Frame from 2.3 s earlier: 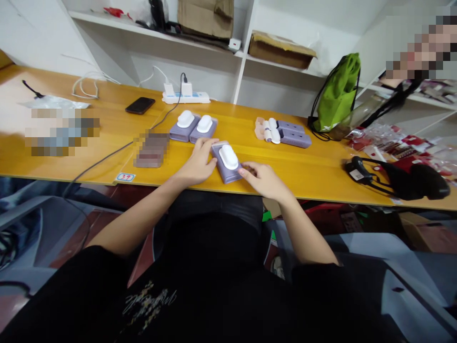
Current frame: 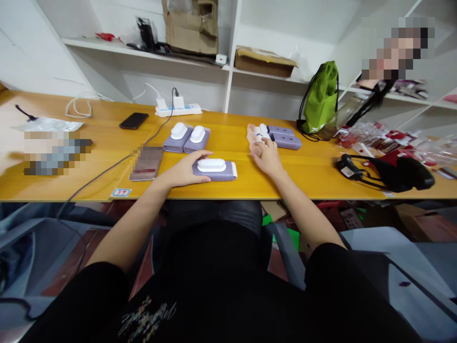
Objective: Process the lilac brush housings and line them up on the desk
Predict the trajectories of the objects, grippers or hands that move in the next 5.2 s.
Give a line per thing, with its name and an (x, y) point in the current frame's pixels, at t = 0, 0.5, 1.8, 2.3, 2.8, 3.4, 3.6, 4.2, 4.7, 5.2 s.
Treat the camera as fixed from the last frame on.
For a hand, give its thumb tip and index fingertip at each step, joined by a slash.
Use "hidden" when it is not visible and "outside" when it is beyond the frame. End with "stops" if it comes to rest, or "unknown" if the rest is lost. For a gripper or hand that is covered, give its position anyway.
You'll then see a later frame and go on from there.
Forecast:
white oval brush head: (211, 165) (213, 163) (207, 173) (213, 167) stops
small white roller: (234, 170) (236, 166) (235, 169) (273, 151) (265, 150) stops
left hand: (211, 180)/(211, 154) (214, 179)/(214, 148) (234, 168)/(233, 161) (236, 167)/(237, 163) (231, 149)/(233, 151) (209, 184)/(204, 150) stops
right hand: (248, 153)/(250, 146) (228, 165)/(233, 164) (227, 172)/(232, 161) (265, 149)/(272, 147) (261, 148)/(265, 148) (263, 146)/(264, 148) (262, 148)/(264, 149) (262, 149)/(264, 148) (264, 147)/(264, 149) (262, 150)/(264, 150)

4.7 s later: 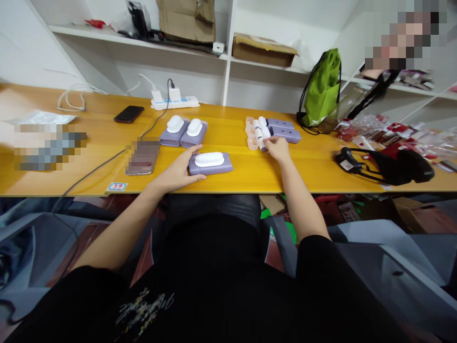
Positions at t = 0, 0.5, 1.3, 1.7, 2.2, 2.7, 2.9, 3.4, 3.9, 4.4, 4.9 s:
lilac brush housing: (211, 166) (210, 165) (210, 166) (212, 169) (214, 168) (216, 169) (215, 169) (216, 169) (215, 168) (220, 167) (215, 161)
white oval brush head: (209, 159) (209, 159) (209, 159) (211, 162) (209, 162) (211, 163) (211, 163) (258, 136) (268, 149) stops
left hand: (205, 177)/(203, 145) (205, 177)/(202, 145) (205, 177)/(202, 146) (205, 179)/(202, 145) (215, 181)/(203, 138) (215, 182)/(205, 142) (215, 182)/(205, 142) (214, 181)/(206, 144) (211, 181)/(207, 145) (214, 185)/(210, 147) (203, 163)/(202, 150)
right hand: (263, 140)/(263, 143) (261, 144)/(263, 144) (261, 140)/(263, 144) (261, 131)/(260, 132) (211, 169)/(202, 157) (214, 173)/(214, 162) (212, 173)/(214, 164) (257, 142)/(258, 143) (266, 145)/(270, 144) (237, 166)/(237, 145) (223, 172)/(221, 148)

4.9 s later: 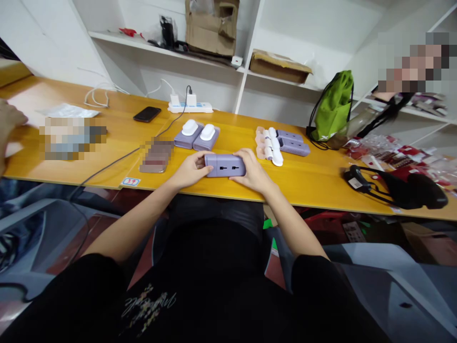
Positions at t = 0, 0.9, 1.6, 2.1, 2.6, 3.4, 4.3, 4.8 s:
lilac brush housing: (225, 166) (226, 167) (229, 169) (227, 166) (216, 145) (227, 163) (223, 164) (225, 167)
left hand: (214, 167)/(214, 154) (215, 174)/(211, 155) (215, 175)/(212, 159) (216, 171)/(215, 154) (224, 152)/(219, 137) (224, 166)/(218, 151) (219, 172)/(216, 156) (220, 174)/(217, 158)
right hand: (231, 178)/(232, 154) (229, 183)/(231, 155) (232, 185)/(234, 158) (228, 183)/(232, 156) (228, 159)/(233, 150) (240, 170)/(240, 161) (240, 174)/(239, 166) (238, 178)/(236, 166)

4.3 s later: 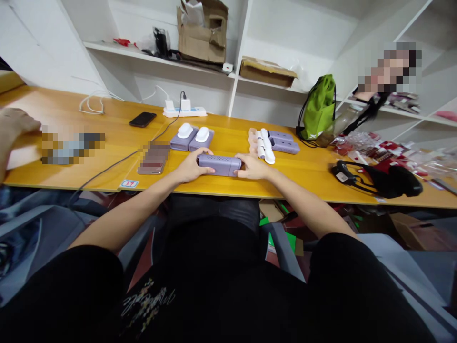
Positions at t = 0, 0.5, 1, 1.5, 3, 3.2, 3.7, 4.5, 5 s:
lilac brush housing: (218, 165) (220, 168) (220, 168) (237, 173) (289, 154) stops
lilac brush housing: (201, 141) (201, 141) (201, 141) (201, 141) (201, 141) (201, 141) (201, 141) (217, 159) (223, 171)
white oval brush head: (202, 134) (202, 134) (202, 134) (202, 134) (202, 134) (202, 134) (202, 134) (216, 152) (223, 165)
translucent pink cap: hidden hidden hidden hidden hidden hidden hidden (232, 155) (236, 163)
left hand: (215, 171)/(211, 156) (216, 173)/(213, 158) (217, 173)/(213, 159) (231, 166)/(224, 155) (224, 182)/(226, 172) (224, 182)/(226, 173) (216, 169)/(218, 164) (205, 169)/(210, 151) (218, 181)/(219, 161)
right hand: (235, 173)/(234, 165) (233, 176)/(231, 165) (233, 174)/(230, 162) (245, 185)/(242, 159) (298, 160)/(315, 145) (304, 161)/(312, 148) (314, 162)/(313, 156) (308, 154)/(306, 150) (233, 163)/(231, 159)

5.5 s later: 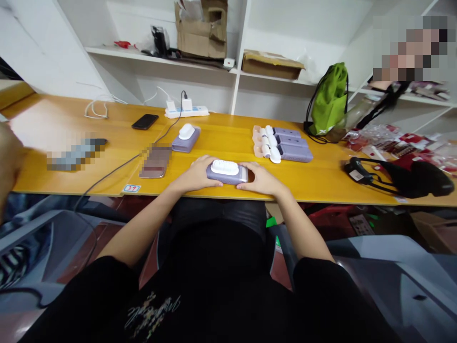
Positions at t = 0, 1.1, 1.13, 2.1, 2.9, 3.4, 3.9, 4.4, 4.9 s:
translucent pink cap: (244, 174) (261, 164) stops
small white roller: hidden (241, 171) (241, 171) (243, 175) (243, 173) (245, 170) (275, 165) (270, 165) (268, 162)
left hand: (223, 185)/(220, 163) (221, 182)/(217, 164) (221, 182)/(217, 164) (222, 184)/(221, 159) (245, 170)/(246, 168) (244, 170)/(244, 163) (242, 165)/(240, 163) (216, 158)/(217, 150) (215, 185)/(211, 158)
right hand: (236, 187)/(235, 165) (257, 169)/(262, 154) (257, 169)/(262, 154) (239, 172)/(240, 164) (234, 177)/(242, 168) (237, 174)/(242, 166) (273, 164)/(279, 163) (269, 173)/(270, 165) (266, 169)/(268, 162)

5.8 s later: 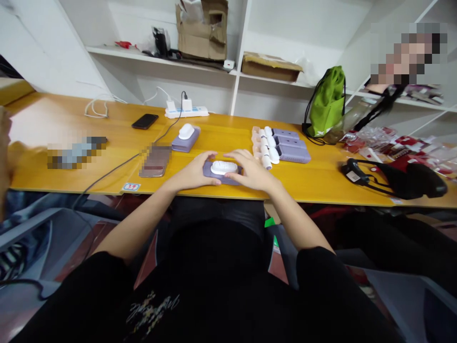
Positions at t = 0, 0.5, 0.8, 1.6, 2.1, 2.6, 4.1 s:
left hand: (221, 185)/(218, 157) (223, 185)/(219, 165) (224, 185)/(219, 162) (223, 187)/(218, 158) (224, 187)/(219, 156) (224, 190)/(216, 147) (223, 189)/(216, 148)
right hand: (226, 176)/(223, 160) (226, 172)/(232, 171) (223, 177)/(226, 168) (225, 172)/(228, 171) (218, 176)/(217, 161) (214, 174)/(216, 171) (214, 176)/(219, 170)

